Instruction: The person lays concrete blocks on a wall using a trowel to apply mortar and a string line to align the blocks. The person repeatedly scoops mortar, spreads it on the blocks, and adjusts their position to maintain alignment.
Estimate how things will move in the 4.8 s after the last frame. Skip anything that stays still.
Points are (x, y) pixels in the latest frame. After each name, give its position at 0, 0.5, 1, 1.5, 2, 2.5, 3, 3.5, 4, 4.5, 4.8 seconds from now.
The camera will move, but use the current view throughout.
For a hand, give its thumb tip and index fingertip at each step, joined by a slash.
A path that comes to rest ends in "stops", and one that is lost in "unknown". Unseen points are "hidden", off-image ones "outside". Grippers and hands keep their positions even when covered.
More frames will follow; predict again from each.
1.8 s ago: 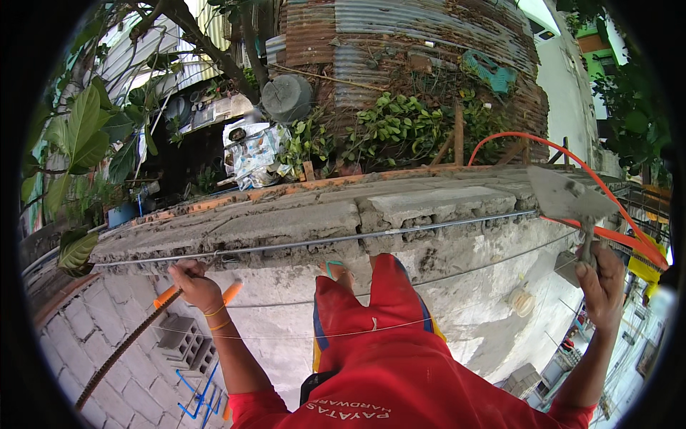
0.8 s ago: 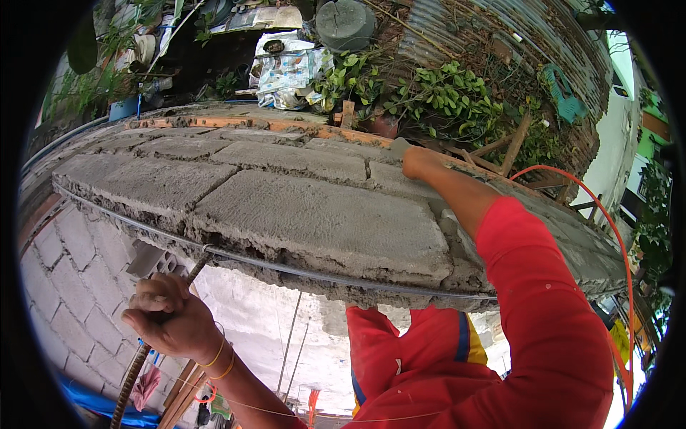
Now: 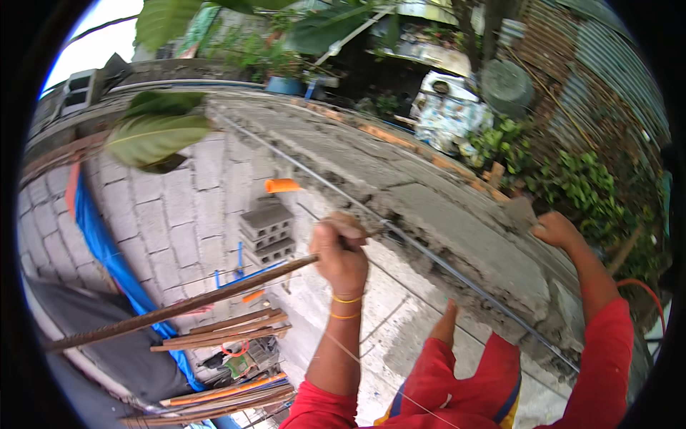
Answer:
metal masonry trowel with wooden handle: (522, 216) (573, 317) hidden hidden (538, 215) (463, 181) (465, 180) (444, 170) (423, 158) (477, 185) (477, 189)
left hand: (315, 226)/(348, 238) (332, 211)/(362, 228) (341, 198)/(371, 213) (334, 204)/(356, 227) (313, 236)/(345, 252) (310, 246)/(348, 262) (315, 247)/(348, 264) (321, 248)/(353, 272) (314, 260)/(349, 279) (308, 254)/(345, 272) (327, 250)/(356, 268)
right hand: (535, 235)/(535, 227) (596, 357)/(602, 367) unknown

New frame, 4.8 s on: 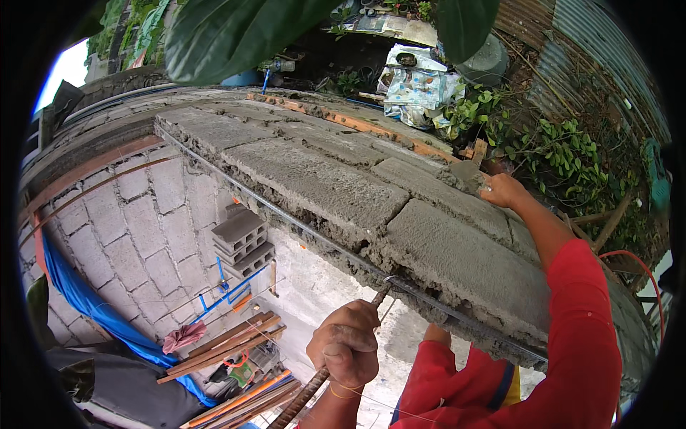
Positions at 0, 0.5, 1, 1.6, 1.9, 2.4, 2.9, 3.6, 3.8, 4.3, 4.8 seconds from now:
metal masonry trowel with wooden handle: (471, 178) (514, 239) outside (488, 415) (340, 387) (89, 290) (156, 118) (254, 103) (232, 102) (215, 102) (256, 109)
left hand: (331, 360)/(366, 349) (321, 320)/(356, 322) (327, 321)/(317, 282) (305, 333)/(309, 331) (290, 321)/(285, 318) (210, 280)/(215, 273) (84, 219)/(85, 203) (67, 207)/(76, 201) (70, 201)/(76, 199) (71, 200)/(75, 201) (68, 208)/(74, 200)
right hand: (484, 194)/(489, 186) (550, 270)/(557, 272) outside (468, 428)/(482, 424) (351, 421)/(370, 405) (110, 328)/(120, 325) (159, 148)/(179, 127) (256, 109)/(269, 109) (234, 106)/(245, 106) (224, 106)/(232, 105) (263, 116)/(275, 114)

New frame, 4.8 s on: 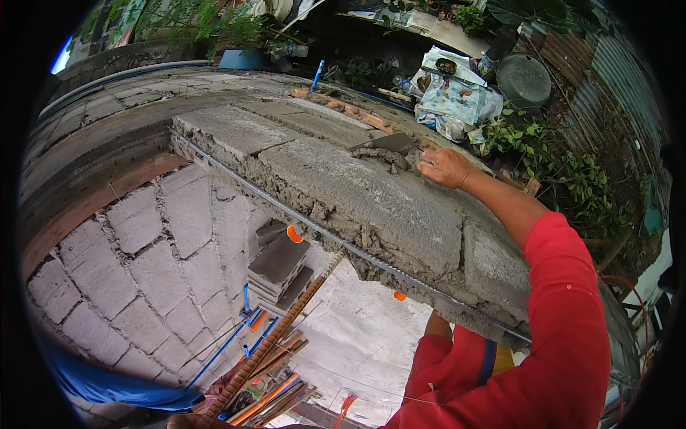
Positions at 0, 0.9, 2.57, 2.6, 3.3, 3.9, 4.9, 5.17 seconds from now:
metal masonry trowel with wooden handle: (393, 145) (500, 206) hidden hidden (462, 162) (424, 160) (442, 176) (474, 200)
right hand: (418, 166)/(422, 160) (518, 232)/(520, 226) outside outside (473, 182)/(479, 178) (447, 185)/(449, 175) (470, 204)/(472, 192) (503, 226)/(503, 210)

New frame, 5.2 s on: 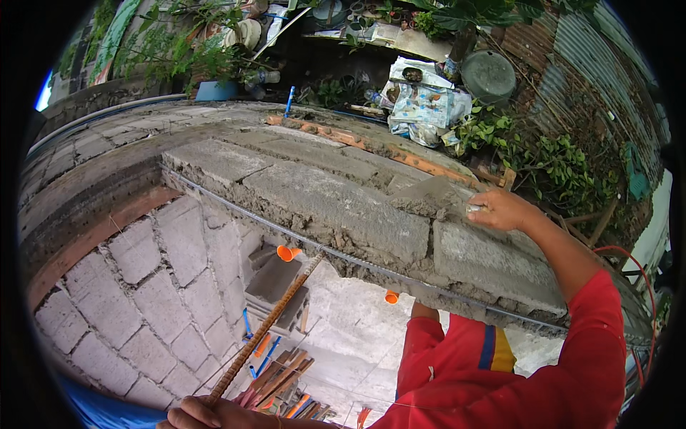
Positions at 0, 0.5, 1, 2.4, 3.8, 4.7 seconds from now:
metal masonry trowel with wooden handle: (439, 195) (431, 159) (497, 203) (450, 181) (532, 395) (450, 357)
left hand: outside outside (135, 426)/(147, 428) outside (210, 382)/(200, 343) (326, 371)/(320, 370)
right hand: (469, 214)/(469, 201) (456, 177)/(460, 171) (506, 216)/(517, 210) (463, 198)/(469, 191) (516, 416)/(525, 411) (463, 383)/(470, 369)

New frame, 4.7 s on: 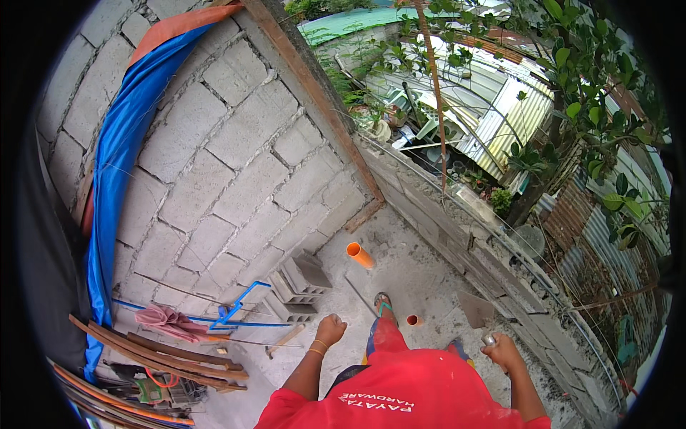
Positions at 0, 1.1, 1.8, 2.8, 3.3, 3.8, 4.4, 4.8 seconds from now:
metal masonry trowel with wooden handle: (479, 315) (404, 78) (414, 173) (426, 195) (438, 207) (424, 192) (408, 177) (400, 177)
left hand: (346, 325)/(338, 324) (277, 88)/(275, 78) (300, 94)/(292, 81) (321, 128)/(312, 116) (323, 129)/(313, 116) (315, 127)/(304, 115) (305, 118)/(293, 105) (293, 109)/(281, 95)
right hand: (483, 353)/(489, 344) (402, 84)/(409, 93) (415, 177)/(422, 183) (428, 200)/(436, 206) (440, 210)/(448, 216) (426, 194)/(435, 200) (412, 179)/(420, 186) (402, 180)/(410, 185)

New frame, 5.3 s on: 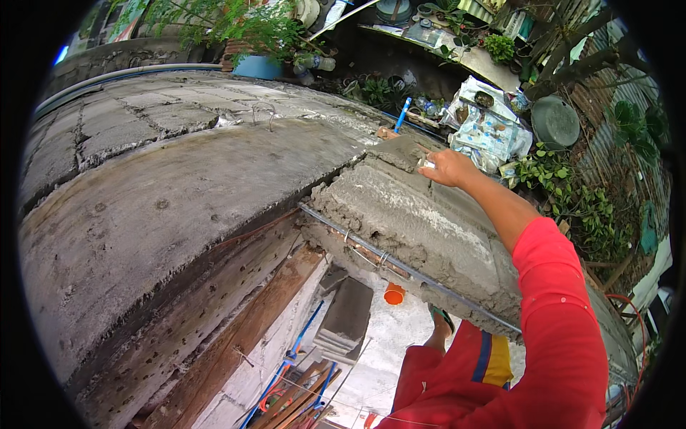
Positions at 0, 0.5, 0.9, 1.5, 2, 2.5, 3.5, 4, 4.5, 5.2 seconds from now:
metal masonry trowel with wooden handle: (403, 153) (428, 162) outside outside outside outside (505, 416) outside (583, 427) hidden
left hand: (172, 413)/(141, 424) (138, 398)/(118, 419) (112, 370)/(87, 380) (160, 383)/(128, 379) (490, 392)/(491, 384) (554, 377)/(555, 371) (590, 380)/(592, 374) (598, 390)/(598, 386) (601, 390)/(601, 385) (608, 389)/(607, 385)
right hand: (422, 171)/(432, 162) (457, 179)/(469, 189) outside outside outside outside (502, 414)/(501, 413) outside (581, 427)/(579, 428) unknown

